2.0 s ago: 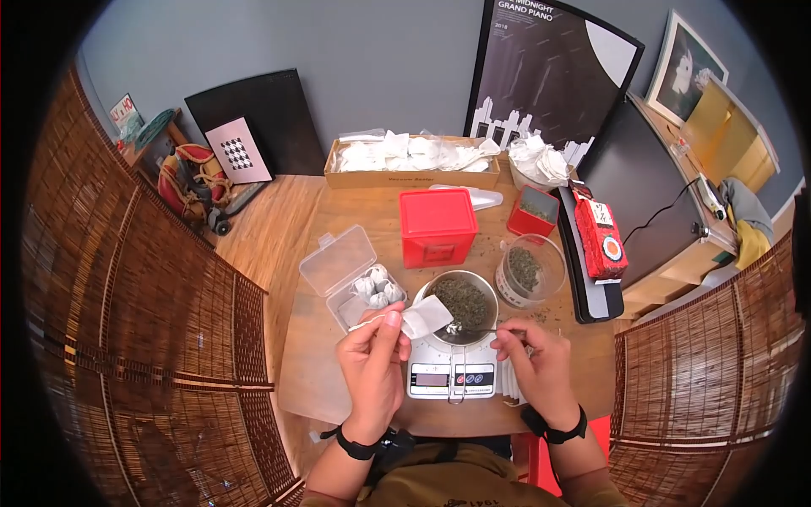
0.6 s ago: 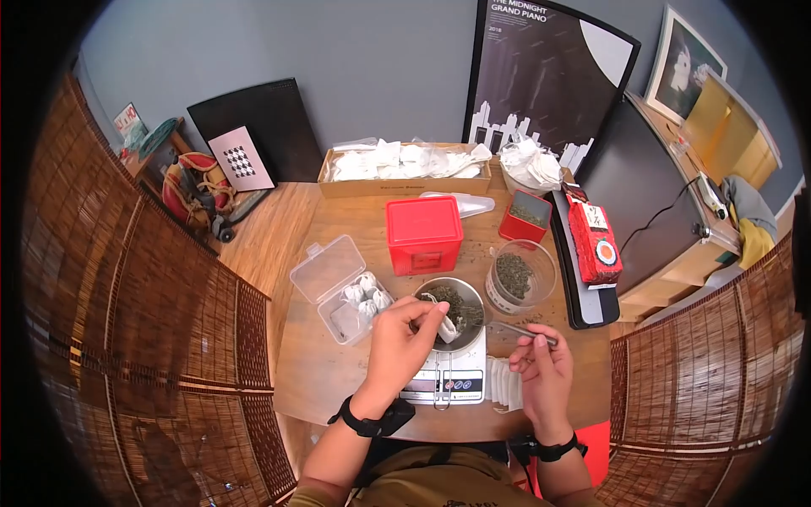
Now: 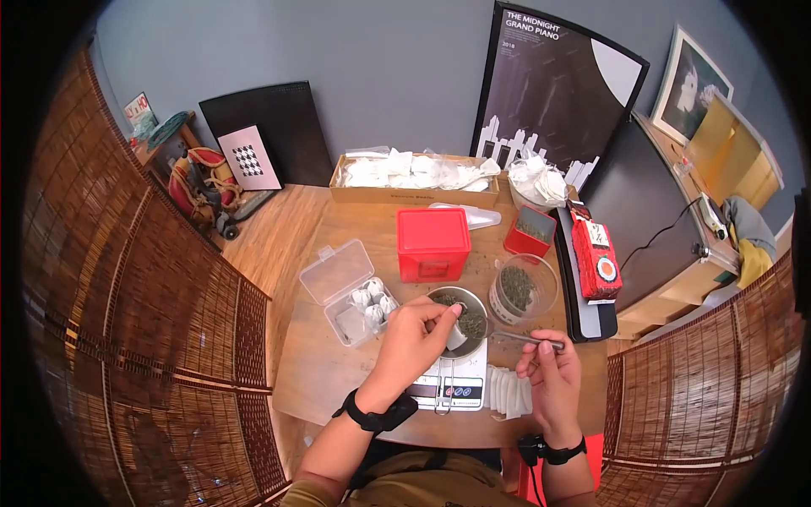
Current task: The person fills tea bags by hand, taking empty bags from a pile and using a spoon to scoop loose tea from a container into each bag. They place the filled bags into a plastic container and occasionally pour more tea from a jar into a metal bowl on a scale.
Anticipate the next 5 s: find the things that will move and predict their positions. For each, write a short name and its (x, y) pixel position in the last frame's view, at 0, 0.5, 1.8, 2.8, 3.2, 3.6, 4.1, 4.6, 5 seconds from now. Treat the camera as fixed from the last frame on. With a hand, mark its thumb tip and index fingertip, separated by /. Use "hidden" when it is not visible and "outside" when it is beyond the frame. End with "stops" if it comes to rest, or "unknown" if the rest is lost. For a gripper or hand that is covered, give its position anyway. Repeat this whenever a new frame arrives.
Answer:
metal spoon: (512, 336) (510, 334) (510, 330) (513, 338) (498, 346) (505, 350) (479, 347) (462, 345) (472, 344)
white drawstring tea bag: (455, 336) (453, 337) (455, 327) (459, 326) (457, 330) (458, 333) (439, 310) (417, 318) (423, 322)
left hand: (457, 310)/(450, 316) (457, 310)/(453, 321) (447, 305)/(449, 316) (453, 318)/(455, 320) (453, 320)/(455, 321) (452, 324)/(452, 326) (418, 302)/(422, 305) (398, 312)/(401, 313) (405, 317)/(408, 318)
right hand: (545, 343)/(536, 333) (539, 342)/(529, 332) (533, 355)/(529, 344) (528, 358)/(525, 345) (518, 369)/(514, 355) (523, 371)/(519, 358) (496, 350)/(489, 345) (488, 347)/(482, 340) (491, 351)/(489, 347)

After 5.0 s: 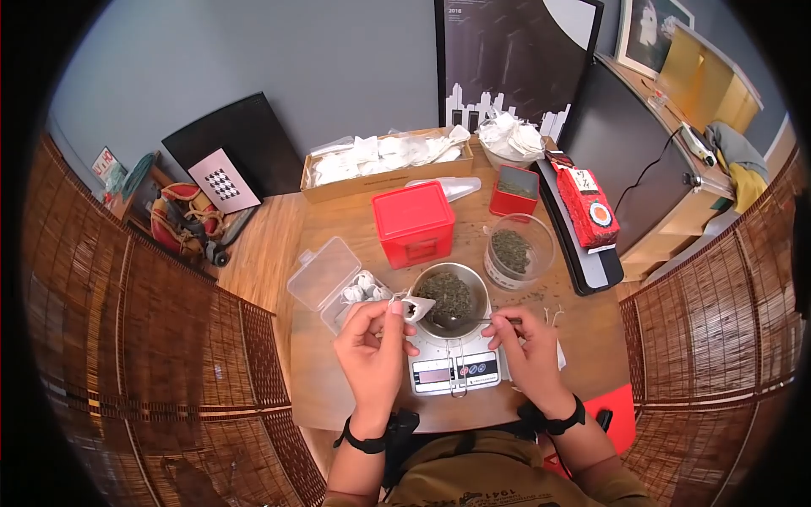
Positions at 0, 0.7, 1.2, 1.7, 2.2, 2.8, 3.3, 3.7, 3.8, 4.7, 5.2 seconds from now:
metal spoon: (475, 319) (498, 312) (513, 307) (506, 302) (504, 308) (490, 318) (484, 316) (494, 312) (496, 311) (511, 298) (508, 303)
white drawstring tea bag: (417, 308) (448, 320) (448, 315) (447, 315) (447, 316) (448, 318) (447, 320) (454, 321) (454, 320) (450, 314) (449, 315)
left hand: (397, 306)/(401, 307) (437, 312)/(437, 313) (439, 307)/(438, 308) (436, 309)/(439, 302) unknown
right hand: (496, 323)/(493, 319) (519, 322)/(512, 311) (543, 311)/(534, 301) (537, 305)/(527, 297) (529, 317)/(520, 305) (511, 320)/(511, 315) (496, 327)/(501, 317) (502, 319)/(498, 308) (506, 318)/(501, 307) (545, 300)/(536, 290) (538, 310)/(530, 299)

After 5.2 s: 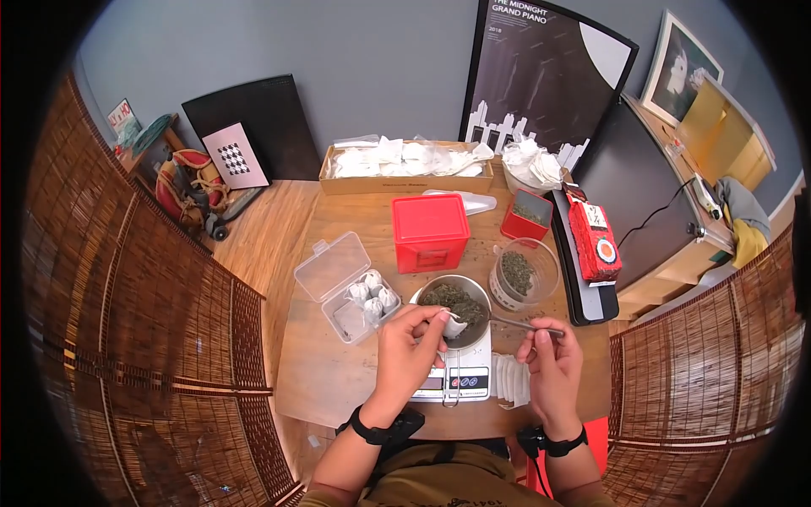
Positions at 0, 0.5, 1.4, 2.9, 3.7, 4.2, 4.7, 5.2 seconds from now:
metal spoon: (512, 322) (508, 327) (490, 332) (510, 325) (507, 330) (486, 334) (489, 330) (509, 328)
right hand: (540, 332)/(534, 321) (529, 344)/(524, 331) (499, 342)/(498, 331) (535, 337)/(530, 327) (524, 343)/(525, 333) (497, 348)/(503, 342) (497, 342)/(494, 330) (524, 342)/(522, 330)

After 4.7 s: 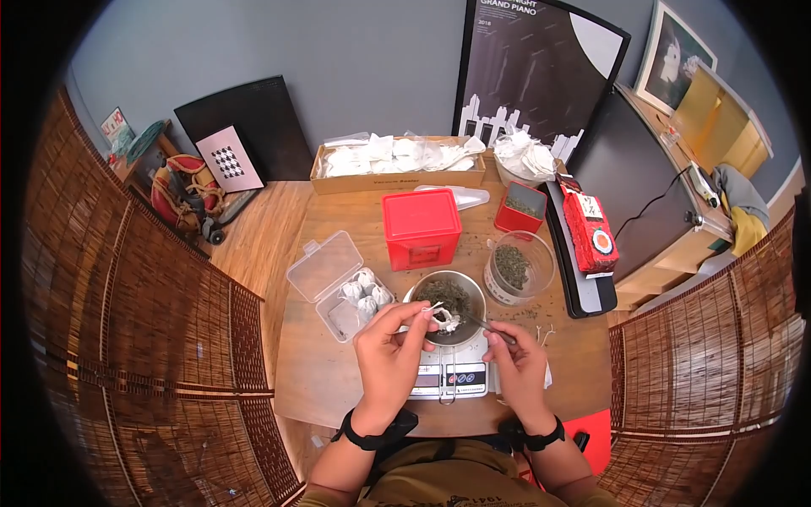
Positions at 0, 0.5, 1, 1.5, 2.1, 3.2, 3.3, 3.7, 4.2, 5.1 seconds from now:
metal spoon: (484, 326) (504, 323) (503, 321) (496, 328) (494, 331) (480, 331) (486, 328) (508, 322) (510, 317) (499, 329)
right hand: (493, 337)/(490, 326) (519, 337)/(517, 325) (527, 338)/(525, 326) (520, 357)/(514, 341) (517, 356)/(516, 341) (488, 343)/(489, 333) (497, 341)/(495, 331) (523, 335)/(523, 324) (531, 331)/(529, 320) (518, 353)/(517, 340)

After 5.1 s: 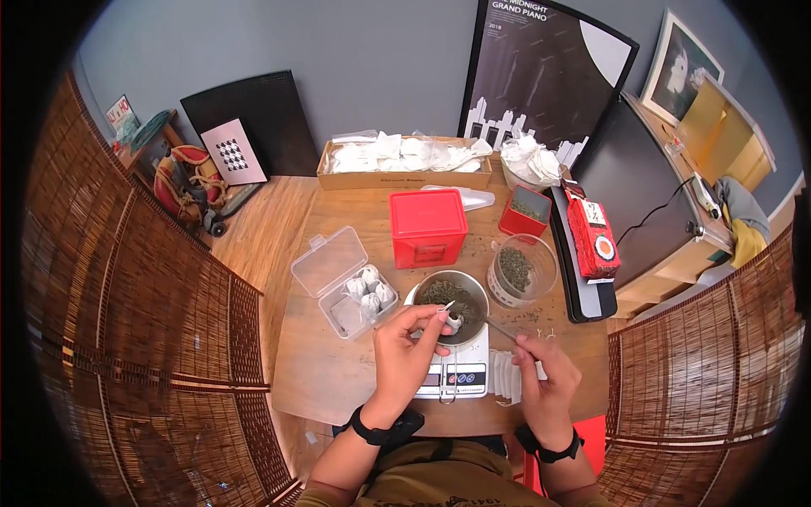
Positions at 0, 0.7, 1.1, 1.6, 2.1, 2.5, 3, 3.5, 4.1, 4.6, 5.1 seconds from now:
metal spoon: (502, 330) (496, 334) (492, 335) (477, 340) (481, 330) (505, 328) (511, 324) (501, 333) (503, 335) (499, 332) (483, 338)
white drawstring tea bag: (451, 323) (452, 319) (450, 319) (436, 317) (440, 323) (449, 323) (450, 321) (450, 323) (451, 320) (451, 319) (446, 315)
left hand: (443, 318)/(445, 308) (443, 318)/(444, 309) (441, 319)/(442, 310) (423, 307)/(425, 296) (428, 313)/(431, 302) (442, 314)/(446, 306) (440, 313)/(443, 303) (440, 313)/(445, 303) (441, 313)/(445, 303) (442, 315)/(444, 306) (433, 309)/(436, 301)
right hand: (520, 354)/(520, 340) (514, 359)/(513, 346) (515, 357)/(515, 346) (497, 350)/(499, 344) (493, 345)/(495, 334) (519, 343)/(520, 334) (530, 342)/(531, 333) (523, 354)/(523, 342) (521, 358)/(523, 348) (518, 353)/(522, 340) (486, 359)/(498, 338)

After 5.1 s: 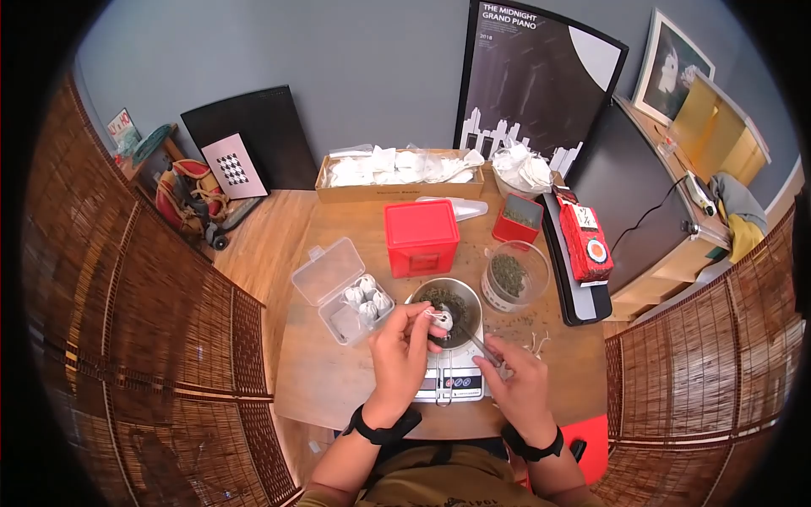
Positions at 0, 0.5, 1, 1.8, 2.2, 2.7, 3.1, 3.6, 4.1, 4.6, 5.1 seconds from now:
metal spoon: (476, 342) (472, 329) (472, 329) (472, 329) (472, 329) (472, 329) (472, 329) (472, 329) (487, 317) (489, 304) (492, 306)
white drawstring tea bag: (441, 321) (437, 315) (343, 315) (341, 305) stops
white drawstring tea bag: hidden hidden hidden (539, 370) (540, 375) (470, 430) (463, 440) (427, 401) (409, 290) (417, 297) (423, 309)
left hand: (426, 314)/(429, 307) (397, 316)/(401, 312) (315, 294)/(319, 296) (352, 319)/(346, 303) (439, 384)/(436, 371) (447, 426)/(454, 416) (445, 436)/(456, 424) (400, 400)/(407, 393) (375, 296)/(377, 285) (388, 294)/(394, 287) (392, 303)/(398, 297)
right hand: (480, 362)/(491, 341) (493, 378)/(511, 355) (490, 387)/(497, 378) (552, 371)/(555, 366) (543, 392)/(547, 386) (484, 438)/(485, 432) (476, 447)/(477, 440) (482, 419)/(510, 398) (496, 327)/(503, 315) (494, 307)/(490, 296) (508, 302)/(501, 299)

